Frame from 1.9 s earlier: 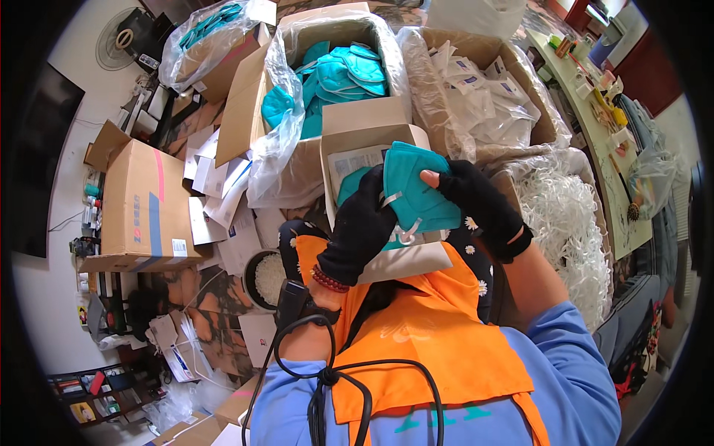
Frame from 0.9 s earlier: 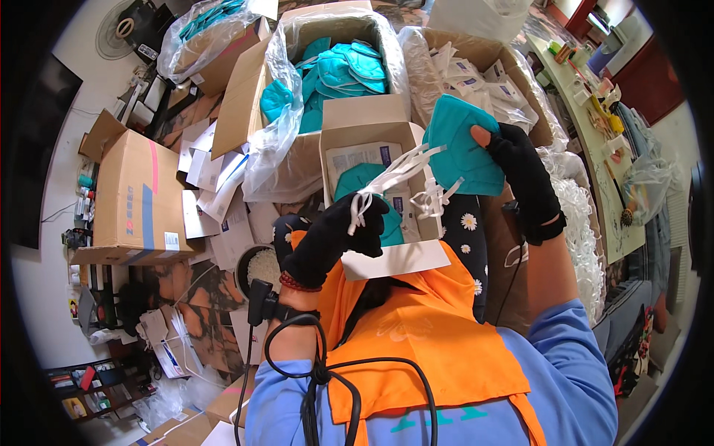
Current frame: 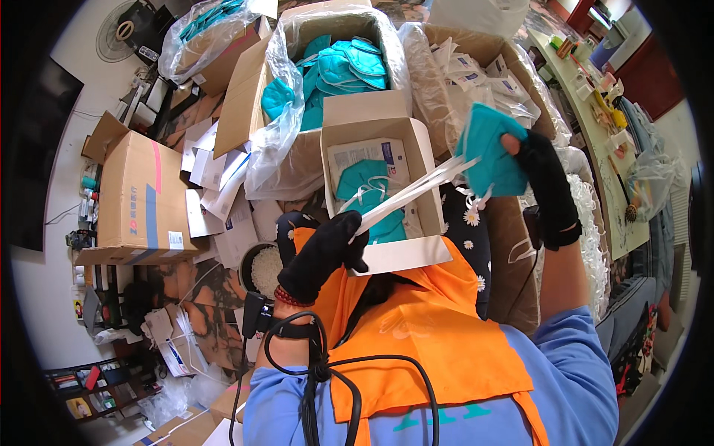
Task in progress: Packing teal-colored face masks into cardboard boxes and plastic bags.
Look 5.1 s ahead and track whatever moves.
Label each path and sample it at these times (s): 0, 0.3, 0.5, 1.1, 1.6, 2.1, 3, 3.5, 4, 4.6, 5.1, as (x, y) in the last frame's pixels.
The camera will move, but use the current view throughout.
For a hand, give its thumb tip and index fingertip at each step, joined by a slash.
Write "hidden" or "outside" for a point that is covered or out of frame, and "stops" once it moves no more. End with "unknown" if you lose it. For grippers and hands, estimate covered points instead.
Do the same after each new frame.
stack of teal face masks: (493, 152) (481, 150) (483, 151) (503, 150) (471, 277) (429, 328) (470, 256) (517, 218) (473, 225) (514, 212) (544, 198)
left hand: (356, 217)/(363, 238) (364, 216)/(374, 210) (378, 217)/(388, 216) (365, 219)/(367, 214) (401, 230)/(403, 229) (412, 237)/(413, 233) (408, 294)/(408, 286) (250, 258)/(254, 256) (261, 238)/(253, 230) (435, 224)/(449, 212) (453, 232)/(440, 190)
right hand: (504, 139)/(497, 142) (499, 142)/(483, 133) (503, 141)/(488, 139) (521, 141)/(510, 136) (519, 276)/(461, 234) (425, 320)/(394, 293) (470, 228)/(439, 244) (533, 192)/(504, 195) (506, 202)/(450, 175) (525, 183)/(473, 161) (520, 190)/(479, 174)

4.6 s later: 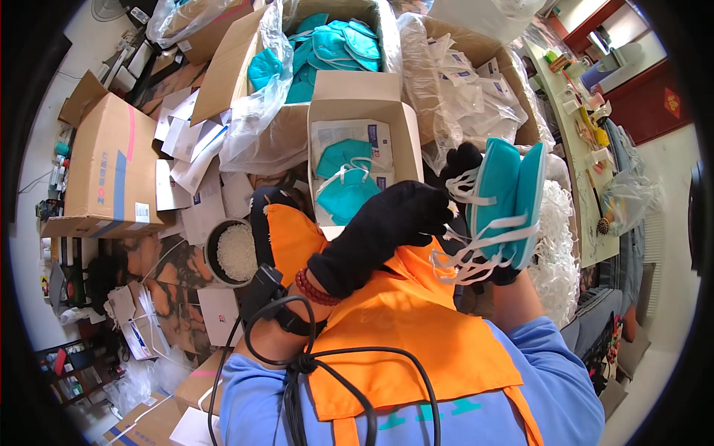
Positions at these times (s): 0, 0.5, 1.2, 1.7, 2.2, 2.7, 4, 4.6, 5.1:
stack of teal face masks: (508, 204) (534, 195) (511, 209) (481, 213) (511, 216) (503, 201) (489, 194) (514, 157) (520, 140)
left hand: (430, 206)/(442, 197) (443, 218)/(431, 175) (452, 208)/(451, 199) (406, 190)/(411, 191) (388, 179)/(397, 171) (375, 155)/(378, 159) (372, 134)/(361, 119) (430, 191)/(434, 192) (422, 190)/(438, 201)
right hand: (522, 176)/(470, 150) (511, 185)/(472, 164) (498, 185)/(465, 177) (512, 193)/(468, 183) (534, 200)/(510, 190) (526, 187)/(503, 186) (512, 177)/(486, 178) (537, 145)/(515, 152) (543, 124)/(522, 135)

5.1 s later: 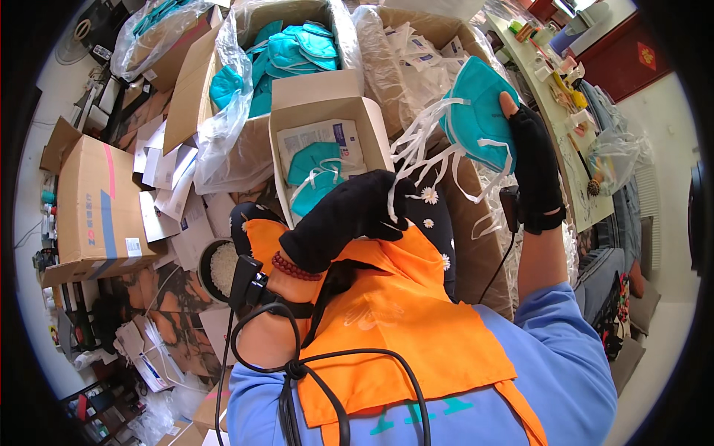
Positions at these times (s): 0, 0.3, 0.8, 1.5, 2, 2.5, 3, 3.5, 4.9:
stack of teal face masks: (482, 115) (479, 106) (501, 86) (507, 82) (504, 78) (511, 99) (505, 112) (503, 120) (446, 244)
left hand: (386, 185)/(406, 192) (397, 190)/(405, 193) (403, 151)/(409, 139) (439, 193)/(450, 177) (426, 222)/(435, 181) (422, 190)/(425, 212) (418, 201)/(422, 212) (427, 213)/(428, 214) (407, 255)/(409, 245)
right hand: (506, 94)/(486, 109) (496, 94)/(499, 103) (539, 63)/(522, 71) (543, 55)/(535, 62) (519, 59)/(524, 70) (525, 80)/(525, 89) (533, 99)/(513, 102) (529, 107)/(512, 114) (475, 237)/(427, 233)

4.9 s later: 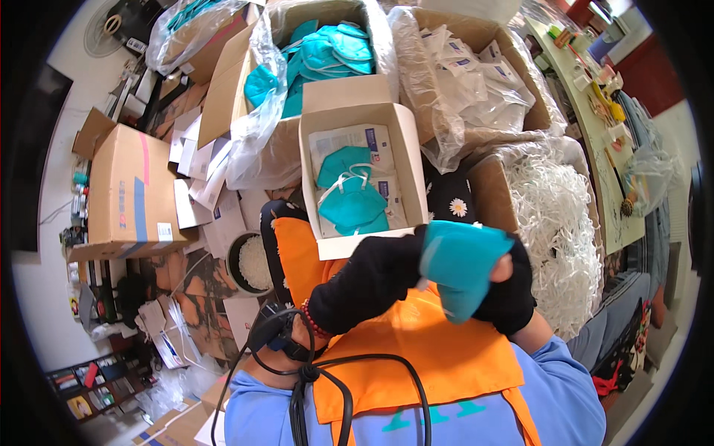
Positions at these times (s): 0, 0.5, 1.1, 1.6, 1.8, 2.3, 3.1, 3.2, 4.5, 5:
stack of teal face masks: (463, 265) (483, 375) (493, 234) (414, 181) (413, 180) (430, 193) (432, 208) (430, 208) (388, 286) (402, 290)
left hand: (425, 270)/(428, 260) (410, 373)/(384, 364) (248, 280)/(242, 271) (252, 233)/(254, 232) (355, 234)/(367, 220) (355, 192)/(358, 170) (374, 207)/(376, 195) (365, 204)/(368, 189) (383, 283)/(400, 246) (405, 292)/(405, 260)
right hand: (490, 265)/(445, 253) (491, 375)/(461, 365) (532, 208)/(501, 170) (434, 146)/(423, 165) (433, 148)/(417, 166) (457, 171)/(429, 180) (458, 184)/(423, 187) (457, 184)/(422, 188) (415, 273)/(409, 244) (424, 284)/(414, 260)

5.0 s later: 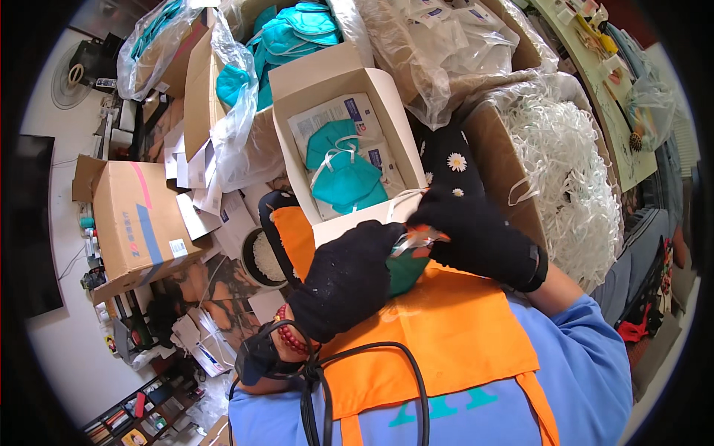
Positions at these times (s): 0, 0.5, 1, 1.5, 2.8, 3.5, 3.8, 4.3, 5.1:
stack of teal face masks: (404, 265) (396, 244) (358, 210) hidden (360, 170) (339, 169) (330, 176) (351, 185) (242, 141)
bunch of white elastic straps: hidden hidden hidden hidden (367, 141) (366, 151) (355, 166) (365, 122) (365, 188)
left hand: (407, 267)/(402, 233) (374, 237)/(385, 215) (349, 163)/(333, 181) (352, 129)/(348, 113) (330, 123)/(329, 117) (321, 108)/(305, 128) (313, 114)/(307, 115) (343, 130)/(346, 112) (239, 104)/(251, 102)
right hand: (427, 255)/(411, 231) (402, 234)/(404, 222) (421, 201)/(411, 196) (329, 193)/(341, 204) (353, 170)/(356, 137) (355, 197)/(362, 86) (353, 208)/(336, 172) (353, 115)/(342, 145) (344, 217)/(345, 214)

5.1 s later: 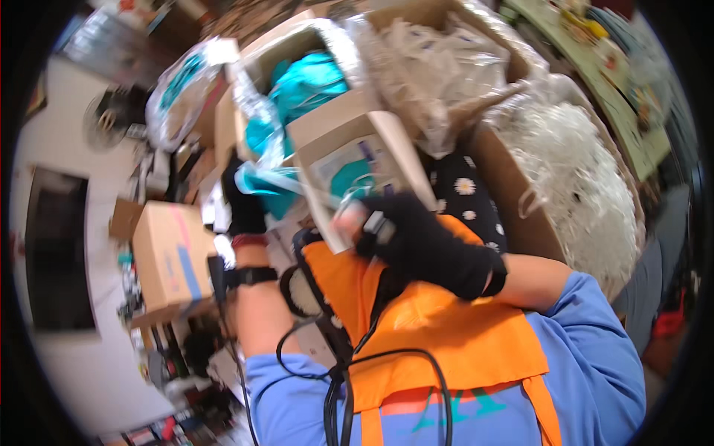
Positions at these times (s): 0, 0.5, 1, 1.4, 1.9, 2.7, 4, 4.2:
stack of teal face masks: (268, 186) (317, 228) (342, 198) (323, 109) (309, 79) (309, 79) hidden hidden
stack of teal face masks: (355, 184) (355, 184) (355, 184) (355, 184) (355, 184) (381, 196) (349, 216) (353, 222)
bunch of white elastic straps: (357, 212) (355, 212) (365, 227) (409, 139) (545, 66) hidden hidden hidden
left hand: (261, 155)/(271, 153) (314, 172)/(321, 181) (323, 169)/(336, 172) (307, 118)/(310, 110) (342, 130)/(341, 125) (357, 202)/(340, 187) (394, 240)/(391, 235) (398, 239)/(391, 236)
right hand: (341, 235)/(345, 234) (332, 222)/(354, 233) (339, 249)/(357, 221) (398, 142)/(401, 161) (541, 75)/(547, 74) (584, 100)/(598, 113) (378, 215)/(370, 199) (384, 215)/(378, 206)

